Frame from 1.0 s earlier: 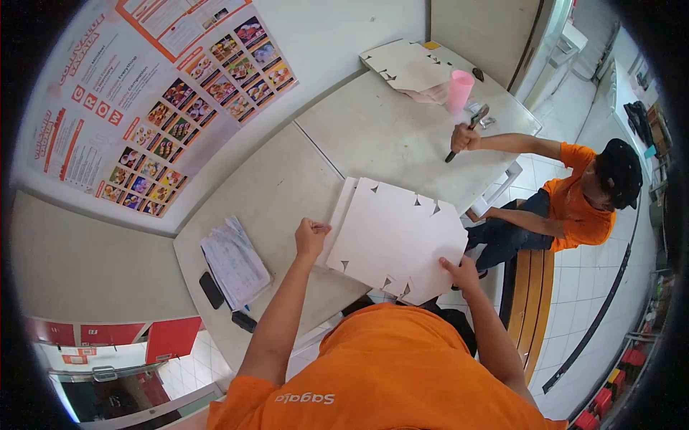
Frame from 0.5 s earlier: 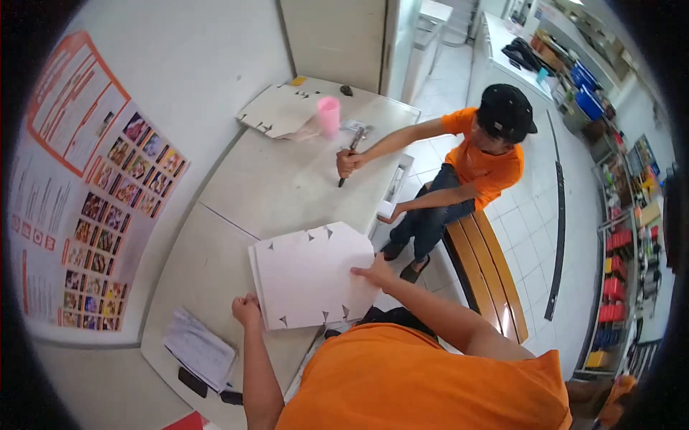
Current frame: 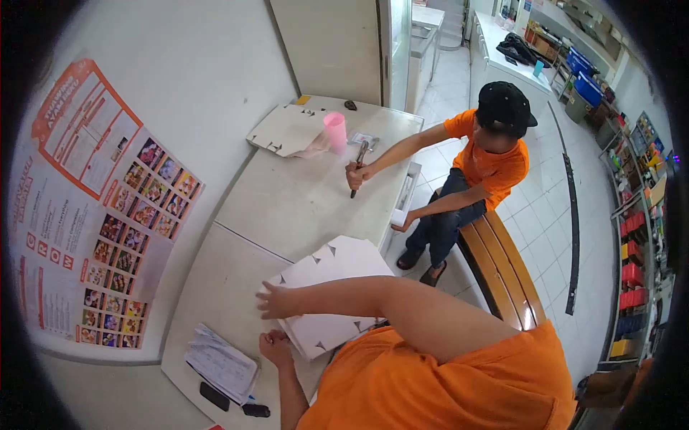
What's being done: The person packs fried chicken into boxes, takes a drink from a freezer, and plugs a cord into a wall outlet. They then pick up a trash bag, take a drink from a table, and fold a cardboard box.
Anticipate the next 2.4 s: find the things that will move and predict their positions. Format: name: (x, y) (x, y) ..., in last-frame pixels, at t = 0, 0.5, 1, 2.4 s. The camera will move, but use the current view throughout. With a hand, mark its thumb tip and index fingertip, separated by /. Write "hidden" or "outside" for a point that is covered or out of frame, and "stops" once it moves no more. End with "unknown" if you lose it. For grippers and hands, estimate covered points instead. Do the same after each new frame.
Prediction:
left hand: (275, 329)/(274, 337) (254, 340)/(254, 342) (283, 334)/(285, 335) (294, 332)/(294, 334)
right hand: (282, 313)/(267, 312) (284, 324)/(283, 319) (282, 331)/(279, 327) (289, 294)/(288, 293)

